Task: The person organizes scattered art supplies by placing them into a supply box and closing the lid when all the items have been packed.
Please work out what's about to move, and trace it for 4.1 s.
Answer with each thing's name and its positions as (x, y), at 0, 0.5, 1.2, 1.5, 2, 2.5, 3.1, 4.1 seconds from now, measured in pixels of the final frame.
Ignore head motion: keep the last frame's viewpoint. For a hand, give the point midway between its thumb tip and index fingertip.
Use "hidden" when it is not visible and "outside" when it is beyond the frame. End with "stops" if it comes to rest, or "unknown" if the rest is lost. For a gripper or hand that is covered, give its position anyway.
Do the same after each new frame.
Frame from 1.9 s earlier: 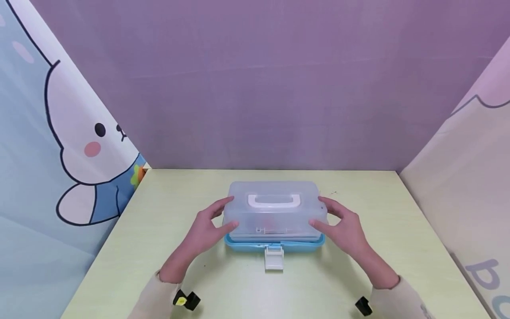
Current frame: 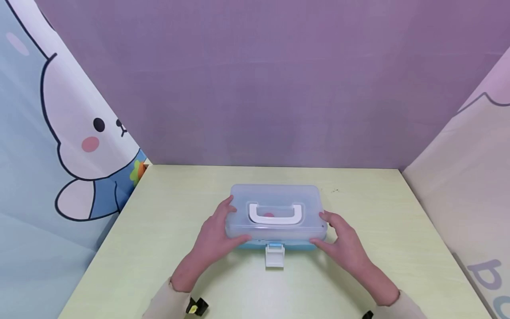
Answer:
right hand: (315, 229) (305, 231) (278, 263) (275, 265) (274, 269) (274, 253) (272, 249) (272, 249)

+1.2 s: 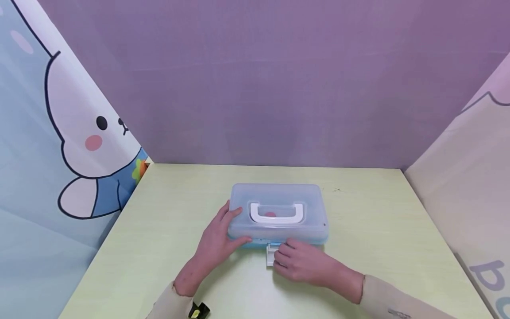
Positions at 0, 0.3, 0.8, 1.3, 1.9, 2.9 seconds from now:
right hand: (280, 262) (277, 264) (276, 268) (276, 252) (274, 248) (273, 248)

